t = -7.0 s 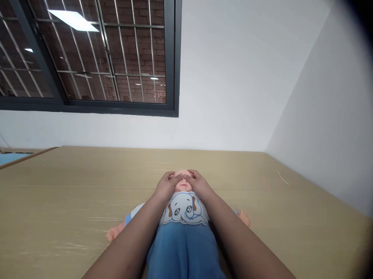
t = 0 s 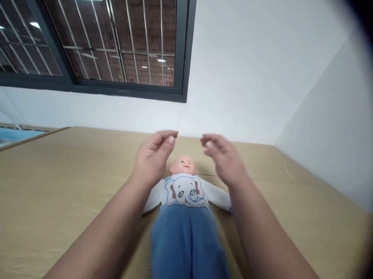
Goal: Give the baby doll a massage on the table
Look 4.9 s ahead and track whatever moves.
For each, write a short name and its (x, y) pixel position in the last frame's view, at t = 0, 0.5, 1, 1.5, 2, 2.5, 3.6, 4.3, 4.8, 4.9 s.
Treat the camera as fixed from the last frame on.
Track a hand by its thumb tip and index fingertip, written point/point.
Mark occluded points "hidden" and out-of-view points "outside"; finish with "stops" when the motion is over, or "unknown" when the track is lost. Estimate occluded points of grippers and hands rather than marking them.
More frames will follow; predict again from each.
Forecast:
left hand: (174, 142)/(176, 137) (187, 169)/(185, 157) (185, 174)/(179, 157) (183, 173)/(177, 157) (179, 171)/(177, 158) (182, 173)/(174, 157) (183, 172)/(175, 158) (178, 167)/(173, 158) (180, 171)/(175, 158) (178, 171)/(173, 158)
right hand: (209, 147)/(205, 140) (186, 169)/(190, 156) (183, 174)/(189, 155) (181, 176)/(185, 156) (187, 170)/(186, 158) (181, 175)/(186, 156) (182, 173)/(185, 158) (183, 170)/(186, 157) (185, 173)/(186, 157) (187, 172)/(186, 158)

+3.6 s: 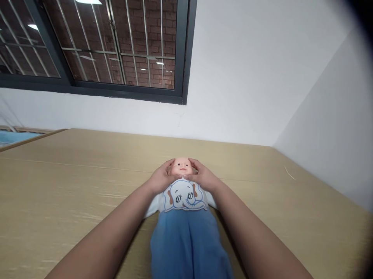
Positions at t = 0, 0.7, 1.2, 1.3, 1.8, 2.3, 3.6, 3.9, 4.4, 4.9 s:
left hand: (185, 174)/(176, 160) (179, 169)/(174, 160) (182, 173)/(176, 160) (179, 173)/(174, 160) (184, 172)/(179, 161) (181, 174)/(177, 160) (176, 167)/(176, 162) (184, 175)/(180, 162) (178, 173)/(177, 161) (173, 165)/(173, 161)
right hand: (183, 176)/(186, 159) (185, 173)/(187, 159) (186, 175)/(187, 159) (188, 174)/(187, 159) (183, 176)/(187, 159) (187, 174)/(186, 160) (189, 169)/(186, 160) (181, 177)/(186, 161) (189, 168)/(185, 161) (189, 165)/(186, 160)

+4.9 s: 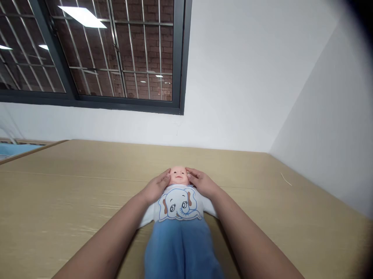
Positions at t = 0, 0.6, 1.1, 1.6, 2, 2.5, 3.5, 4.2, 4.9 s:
left hand: (171, 175)/(172, 170) (162, 176)/(162, 175) (175, 168)/(174, 170) (213, 154)/(220, 164) (210, 154)/(227, 162) (166, 156)/(185, 159) (156, 156)/(173, 158) (150, 156)/(167, 157) (163, 158)/(178, 162)
right hand: (187, 174)/(184, 169) (193, 176)/(193, 177) (211, 164)/(209, 165) (222, 161)/(219, 157) (222, 162)/(219, 158) (163, 192)/(166, 169) (155, 206)/(165, 174) (153, 213)/(161, 177) (166, 199)/(170, 172)

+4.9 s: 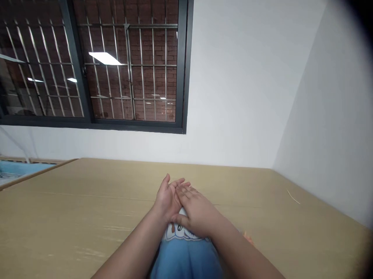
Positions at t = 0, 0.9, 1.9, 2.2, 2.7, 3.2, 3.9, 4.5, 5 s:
baby doll in blue and white outfit: (184, 242) (185, 247) (189, 248) (188, 248) (185, 242) (186, 244) (190, 241) (189, 249) (189, 248)
left hand: (170, 176)/(184, 180) (180, 213)/(185, 210) outside/(226, 261) (200, 271)/(201, 222) (176, 214)/(180, 206) (177, 216)/(183, 209) (178, 216)/(180, 205) outside/(217, 240) (184, 220)/(188, 210)
right hand: (173, 218)/(176, 189) outside (199, 221)/(193, 209) (199, 220)/(192, 210) (199, 220)/(193, 208) outside/(165, 258) (198, 218)/(196, 209) (198, 221)/(193, 214) (199, 220)/(193, 212)

